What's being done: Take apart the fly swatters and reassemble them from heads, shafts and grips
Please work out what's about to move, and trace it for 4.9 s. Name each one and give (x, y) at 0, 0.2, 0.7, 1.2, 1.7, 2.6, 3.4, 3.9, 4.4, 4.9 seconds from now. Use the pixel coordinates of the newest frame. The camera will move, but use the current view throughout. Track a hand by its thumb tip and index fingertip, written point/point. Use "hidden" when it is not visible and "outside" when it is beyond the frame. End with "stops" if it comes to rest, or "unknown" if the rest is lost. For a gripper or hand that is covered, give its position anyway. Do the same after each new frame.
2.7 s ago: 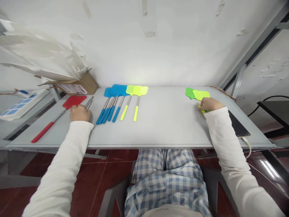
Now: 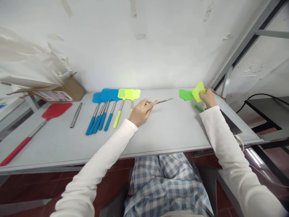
yellow swatter head: (191, 88) (191, 86) (179, 89) (179, 90) (180, 90) (179, 89) (142, 93) (138, 93) (139, 93) (140, 93)
telescopic metal shaft: (159, 102) (158, 103) (158, 102) (158, 102) (158, 103) (159, 104) (142, 104) (136, 105) stops
yellow swatter grip: hidden hidden hidden hidden hidden (150, 111) hidden hidden (128, 121) (129, 116)
green swatter grip: (200, 108) (200, 108) (200, 108) (200, 108) (200, 108) (200, 108) hidden hidden (182, 106) (186, 106)
left hand: (152, 106)/(157, 102) (152, 108)/(158, 102) (152, 108)/(157, 103) (152, 107)/(156, 102) (151, 109)/(157, 102) (153, 109)/(159, 105) (144, 117)/(144, 105) (135, 117)/(140, 109) (130, 114)/(133, 108) (88, 115)/(86, 119)

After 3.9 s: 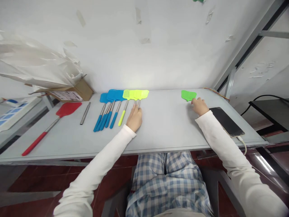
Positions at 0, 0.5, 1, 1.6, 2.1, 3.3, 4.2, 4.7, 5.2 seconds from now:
telescopic metal shaft: (85, 113) (85, 113) (87, 111) (148, 101) (150, 103) (169, 101) (159, 102) (156, 103) (158, 101)
green swatter grip: hidden (184, 107) (188, 106) (174, 105) (174, 106) hidden hidden (135, 112) (135, 108)
left hand: (139, 116)/(143, 109) (134, 113)/(137, 107) (96, 114)/(94, 117) (156, 103)/(152, 101) (160, 105)/(155, 104) (164, 108)/(165, 112) (155, 107)/(158, 100) (151, 107)/(155, 102) (152, 105)/(157, 101)
right hand: (195, 105)/(191, 104) (182, 106)/(178, 102) (189, 110)/(186, 104) (175, 108)/(173, 105) (174, 108)/(172, 106) (172, 92)/(167, 95) (188, 96)/(197, 93) (183, 98)/(193, 95) (186, 92)/(190, 91)

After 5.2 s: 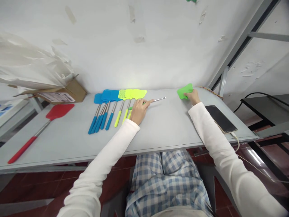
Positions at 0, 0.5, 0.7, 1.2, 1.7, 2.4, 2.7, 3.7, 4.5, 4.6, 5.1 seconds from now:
green swatter head: (185, 91) (175, 86) (174, 88) (173, 89) (175, 88) (174, 88) (172, 91) (173, 88) (144, 93) (146, 93) (141, 94)
telescopic metal shaft: (154, 101) (155, 101) (155, 101) (155, 101) (157, 101) (157, 102) (157, 102) (157, 103) (144, 104) (145, 104) (141, 104)
green swatter grip: (131, 108) (132, 111) (131, 111) (132, 111) (138, 111) (146, 110) (146, 110) (147, 111) (143, 113) (143, 113) (141, 114)
left hand: (149, 105)/(153, 101) (150, 105)/(153, 101) (150, 105)/(152, 101) (150, 105)/(152, 101) (150, 106)/(153, 101) (152, 106)/(153, 104) (152, 107)/(153, 104) (153, 107)/(154, 103) (146, 116)/(149, 105) (146, 116)/(150, 108) (159, 112)/(158, 106)
right hand: (181, 91)/(186, 90) (171, 90)/(173, 90) (169, 92)/(172, 91) (169, 92)/(171, 91) (170, 91)/(171, 91) (169, 92)/(171, 92) (168, 94)/(170, 94) (167, 94)/(168, 94) (168, 100)/(166, 99) (168, 100)/(166, 100) (172, 100)/(170, 97)

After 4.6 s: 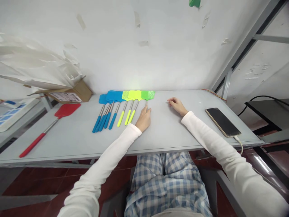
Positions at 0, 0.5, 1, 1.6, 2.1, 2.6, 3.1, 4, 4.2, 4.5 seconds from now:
green swatter head: (148, 95) (144, 95) (144, 95) (144, 95) (145, 94) (178, 84) (177, 90) (190, 87) (191, 87) (193, 85)
telescopic metal shaft: (147, 105) (143, 105) (143, 105) (143, 105) (143, 102) (161, 99) (164, 101) (169, 98) stops
left hand: (147, 117)/(152, 109) (161, 113)/(160, 107) (162, 110)/(161, 105) (161, 110)/(161, 105) (145, 106)/(143, 102) (158, 103)/(161, 98) (160, 105)/(162, 102) (156, 105)/(159, 104) (155, 103)/(157, 104) (154, 108)/(155, 103)
right hand: (170, 102)/(168, 101) (174, 102)/(172, 99) (174, 102)/(172, 99) (173, 102)/(172, 99) (173, 102)/(172, 99) (166, 101)/(163, 96) (167, 94)/(166, 95) (182, 88)/(181, 89) (184, 87)/(182, 88) (186, 86)/(183, 87)

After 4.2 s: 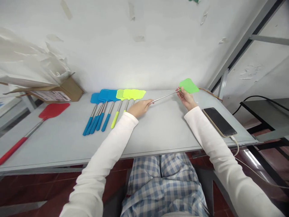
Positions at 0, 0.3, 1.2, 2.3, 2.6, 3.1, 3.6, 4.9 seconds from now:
green swatter head: (189, 86) (191, 84) (176, 92) (189, 85) (198, 82) (205, 78) (206, 82) (150, 84)
telescopic metal shaft: (165, 96) (165, 98) (158, 101) (165, 97) (166, 94) (159, 94) (162, 95) (157, 103)
green swatter grip: hidden hidden hidden hidden (119, 110) hidden hidden (161, 125)
left hand: (152, 103)/(154, 104) (151, 109)/(152, 103) (154, 105)/(154, 103) (152, 104)/(148, 105) (146, 103)/(142, 103) (120, 109)/(117, 108) (126, 107)/(124, 107) (164, 114)/(156, 95)
right hand: (181, 87)/(180, 88) (184, 86)/(181, 87) (166, 92)/(163, 97) (177, 85)/(175, 89) (188, 84)/(186, 85) (197, 78)/(195, 79) (205, 81)/(199, 80) (155, 106)/(157, 107)

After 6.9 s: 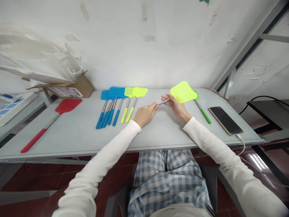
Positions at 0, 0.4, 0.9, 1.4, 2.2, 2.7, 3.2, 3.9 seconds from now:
yellow swatter head: (183, 92) (199, 90) (199, 82) (190, 85) (179, 82) (206, 77) (214, 69) (185, 82)
telescopic metal shaft: (163, 102) (167, 103) (161, 99) (163, 102) (165, 97) (170, 98) (165, 94) (162, 102)
left hand: (157, 108)/(155, 109) (149, 112)/(146, 114) (138, 110)/(137, 112) (150, 110)/(150, 114) (161, 104)/(161, 108) (152, 112)/(149, 118) (134, 113)/(130, 119) (154, 110)/(152, 117)
right hand: (170, 93)/(167, 95) (184, 91)/(183, 93) (191, 80)/(190, 83) (180, 89)/(181, 89) (171, 83)/(168, 91) (193, 75)/(191, 81) (205, 67)/(202, 72) (180, 84)/(179, 82)

